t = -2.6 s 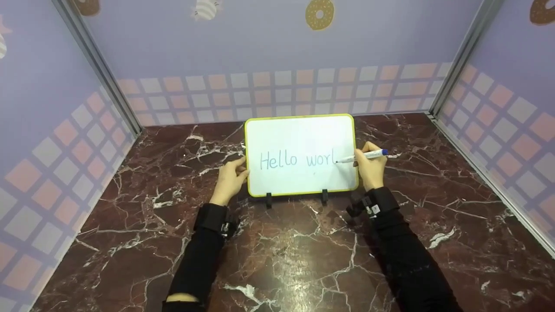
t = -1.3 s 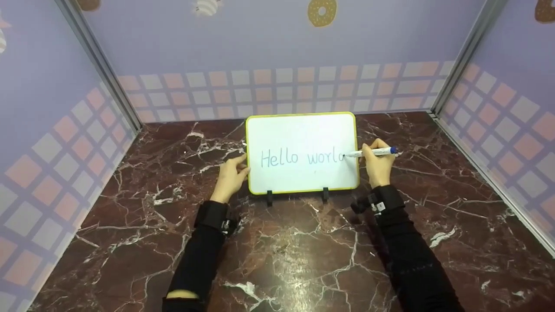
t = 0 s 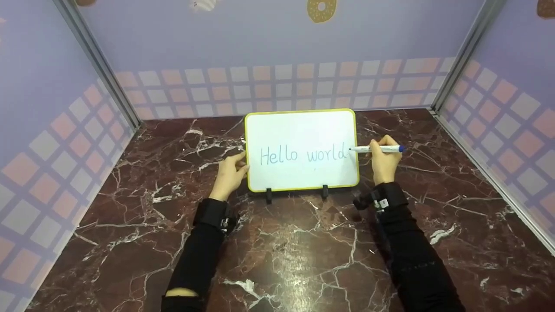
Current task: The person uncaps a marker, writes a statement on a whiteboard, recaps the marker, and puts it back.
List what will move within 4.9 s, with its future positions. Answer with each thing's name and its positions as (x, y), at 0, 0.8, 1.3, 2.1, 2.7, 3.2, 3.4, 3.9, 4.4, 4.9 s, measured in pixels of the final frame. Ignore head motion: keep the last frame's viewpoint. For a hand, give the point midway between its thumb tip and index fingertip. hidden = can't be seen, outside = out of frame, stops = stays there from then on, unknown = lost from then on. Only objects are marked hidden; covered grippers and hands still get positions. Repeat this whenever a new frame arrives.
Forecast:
white whiteboard marker with blue end: (376, 149) (376, 150) (377, 150) (386, 147) (403, 147) (403, 148) (403, 148) (401, 147) (397, 146) (371, 146)
blue marker cap: hidden hidden hidden hidden (222, 187) (222, 181) (222, 181) (220, 169) (231, 154) (262, 156)
left hand: (245, 155) (245, 155) (245, 156) (245, 155) (221, 168) (217, 178) (217, 178) (217, 168) (230, 150) (259, 152)
right hand: (371, 143) (370, 145) (372, 147) (381, 141) (399, 139) (398, 140) (398, 140) (396, 139) (390, 138) (367, 139)

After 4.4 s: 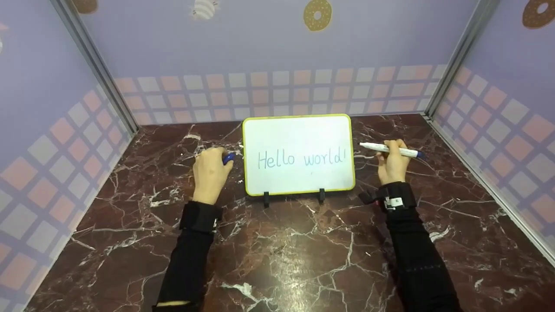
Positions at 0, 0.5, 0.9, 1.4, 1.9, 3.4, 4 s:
white whiteboard marker with blue end: (391, 150) (367, 151) (341, 158) (330, 162) (326, 164) (323, 166) (311, 154)
blue marker cap: (229, 158) (259, 160) (276, 167) (287, 171) (290, 172) (294, 171) (282, 161)
left hand: (228, 154) (257, 156) (273, 162) (283, 167) (286, 168) (293, 167) (281, 156)
right hand: (385, 143) (362, 144) (336, 151) (324, 156) (320, 158) (311, 159) (315, 142)

